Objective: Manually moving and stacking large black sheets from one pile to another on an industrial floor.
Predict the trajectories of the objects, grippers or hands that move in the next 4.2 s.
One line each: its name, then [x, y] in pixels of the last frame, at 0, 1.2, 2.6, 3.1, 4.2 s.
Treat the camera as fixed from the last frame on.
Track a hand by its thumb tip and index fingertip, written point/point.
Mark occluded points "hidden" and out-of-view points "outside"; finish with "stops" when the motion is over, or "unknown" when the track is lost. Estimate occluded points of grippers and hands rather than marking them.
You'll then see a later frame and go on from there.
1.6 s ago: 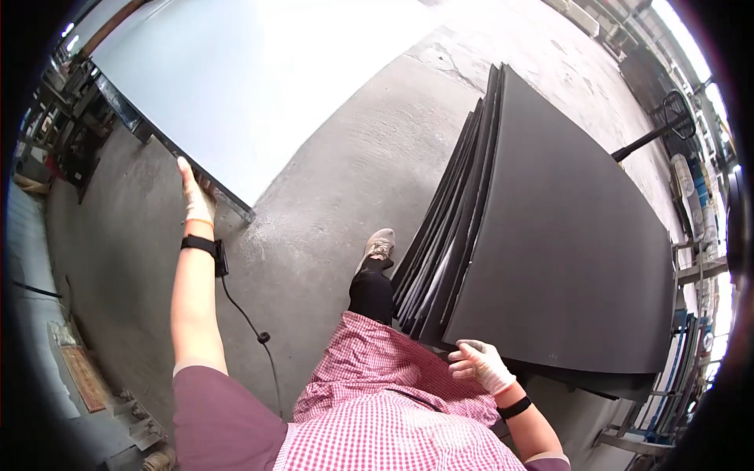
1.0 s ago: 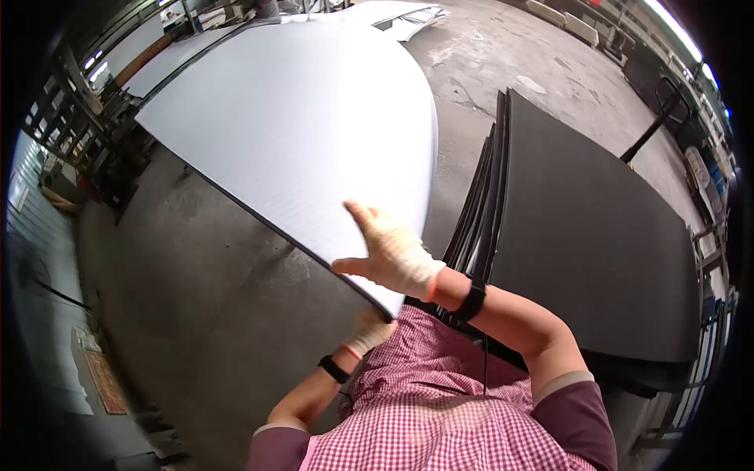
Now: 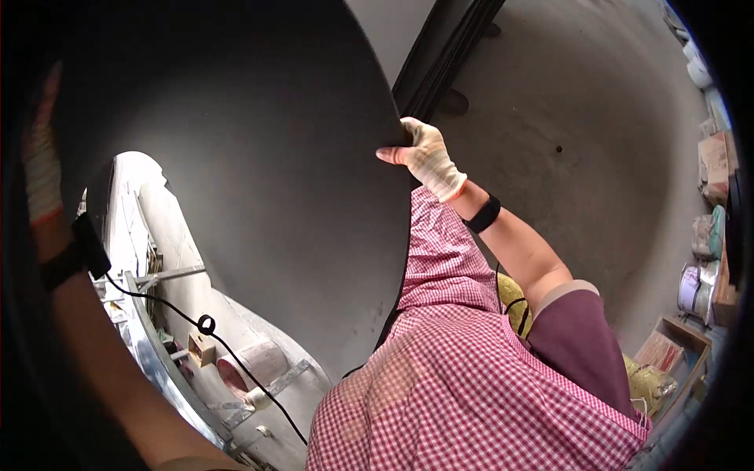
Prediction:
large black sheet with white backing: [259, 141] [285, 118] [277, 116] [200, 238] [200, 238]
large black sheet with white backing: hidden [137, 367] [181, 367] [189, 377] [138, 174]
right hand: [380, 153]/[384, 135] [390, 125]/[401, 138] [401, 113]/[408, 119] [163, 253]/[163, 245] [294, 172]/[304, 122]

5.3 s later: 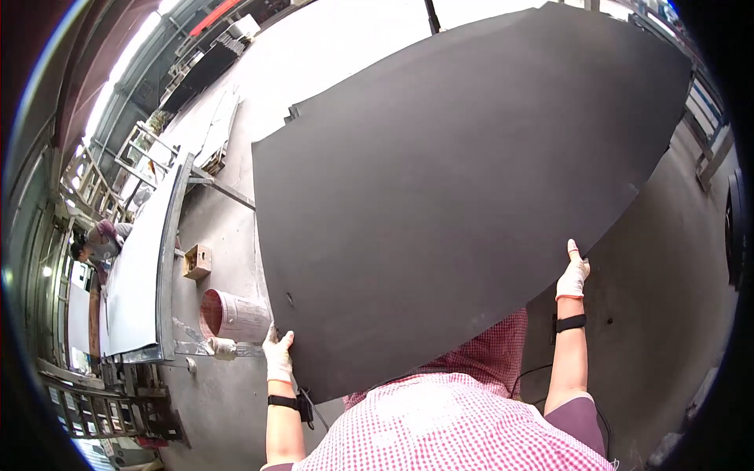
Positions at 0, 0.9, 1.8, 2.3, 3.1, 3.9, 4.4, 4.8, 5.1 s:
large black sheet with white backing: [454, 188] [435, 140] [477, 117] [477, 117] hidden hidden hidden hidden hidden
large black sheet with white backing: [138, 277] [138, 277] [171, 308] [240, 257] [451, 200] [478, 144] [441, 187] [388, 209] [388, 209]
left hand: [293, 334]/[279, 318] [219, 369]/[234, 360] [349, 339]/[338, 325] [110, 313]/[118, 282] [269, 372]/[271, 369] [354, 249]/[342, 233] [316, 307]/[304, 302] [291, 420]/[281, 411] [242, 401]/[256, 399]
right hand: [573, 239]/[574, 242] [568, 197]/[572, 208] [212, 350]/[197, 339] [402, 274]/[405, 260] [549, 285]/[546, 288] [561, 184]/[561, 200] [487, 252]/[488, 254] [424, 337]/[423, 332] [349, 334]/[345, 321]

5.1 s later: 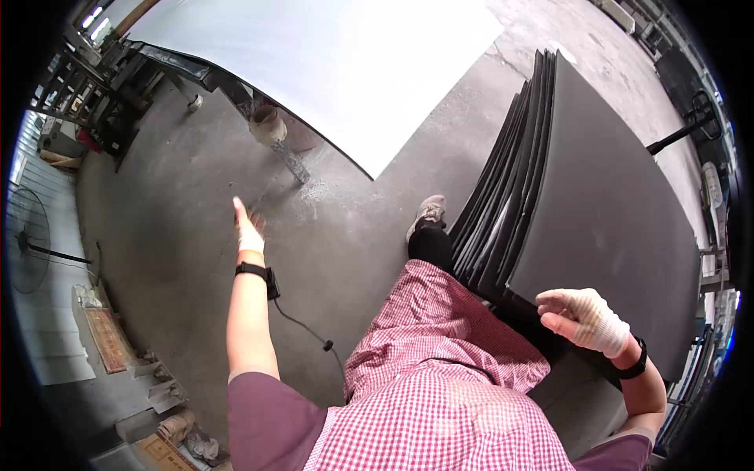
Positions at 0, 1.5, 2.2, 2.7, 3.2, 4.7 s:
large black sheet with white backing: [330, 53] [703, 284] [599, 273] [618, 249] [621, 234] [600, 204]
large black sheet with white backing: hidden hidden outside outside outside [324, 50]
right hand: [544, 323]/[539, 303] [642, 391]/[653, 391] [570, 380]/[561, 374] [603, 349]/[598, 350] [532, 309]/[514, 318] [422, 230]/[425, 188]

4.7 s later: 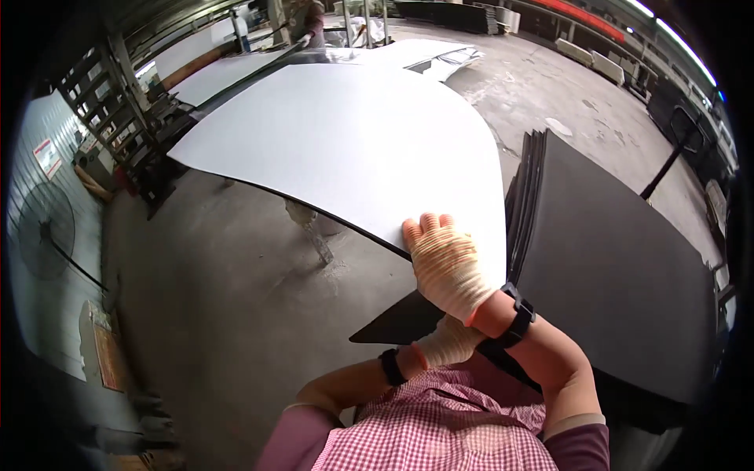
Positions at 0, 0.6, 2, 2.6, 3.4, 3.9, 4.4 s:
large black sheet with white backing: [365, 147] [546, 234] [588, 295] [594, 295] [621, 274] stops
large black sheet with white backing: hidden hidden [400, 82] [400, 82] [356, 136] [362, 147] [500, 199]
left hand: [480, 330]/[487, 307] outside [469, 310]/[466, 284] [488, 297]/[485, 284] [326, 188]/[315, 192] [432, 312]/[435, 292] [400, 191]/[417, 172]
right hand: [422, 258]/[422, 229] [606, 413]/[620, 413] [592, 389]/[589, 392] [592, 370]/[580, 381] [513, 312]/[515, 314] [403, 266]/[411, 224] [611, 374]/[631, 367]

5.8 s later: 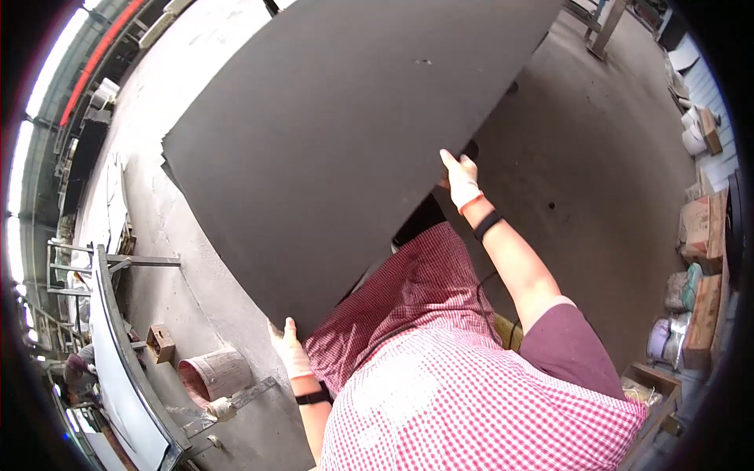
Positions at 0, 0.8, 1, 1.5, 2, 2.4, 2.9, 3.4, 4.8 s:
large black sheet with white backing: [342, 135] [325, 87] [325, 87] [325, 87] [325, 87] [325, 87] [325, 87] hidden hidden
large black sheet with white backing: [120, 394] [120, 394] [120, 394] [145, 390] [164, 382] [168, 375] [265, 128] [330, 178] [343, 94]
left hand: [291, 320]/[272, 310] [276, 380]/[270, 378] [239, 408]/[243, 407] [207, 398]/[203, 403] [309, 370]/[278, 364] [157, 402]/[151, 365] [178, 109]/[145, 23] [238, 416]/[236, 415] [260, 243]/[246, 242]
right hand: [444, 151]/[447, 155] [516, 318]/[519, 304] [521, 282]/[526, 273] [289, 292]/[281, 288] [252, 410]/[220, 407] [320, 368]/[296, 372] [441, 250]/[451, 239] [428, 258]/[431, 245] [389, 208]/[400, 221]

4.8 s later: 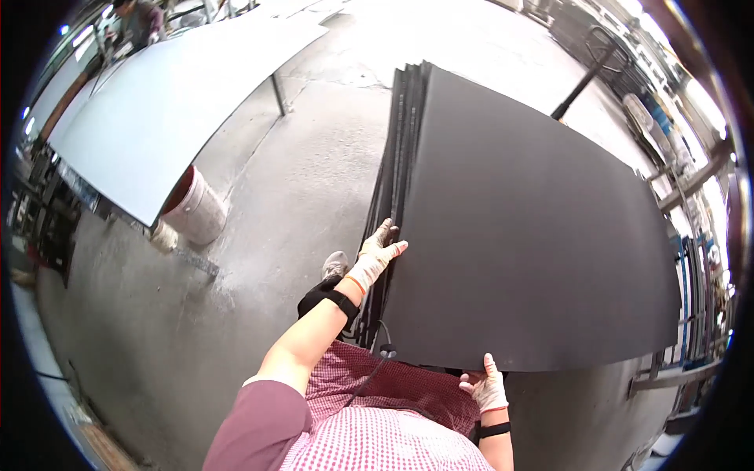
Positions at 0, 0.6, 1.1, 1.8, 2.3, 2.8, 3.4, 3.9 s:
large black sheet with white backing: [165, 106] [177, 151] [136, 193] [381, 231] [585, 348] [534, 324] [538, 244] [528, 219]
left hand: [399, 243]/[384, 219] [158, 215]/[155, 222] [255, 332]/[245, 310] [293, 51]/outside [614, 329]/[659, 292] [202, 279]/[206, 266] [359, 244]/[350, 221] [384, 232]/[367, 219]
right hand: [494, 352]/[478, 359] [396, 343]/[399, 347] [198, 363]/[186, 288] [510, 455]/[540, 455] [501, 417]/[504, 416] [480, 407]/[478, 403] [544, 345]/[536, 355] [551, 334]/[548, 342]

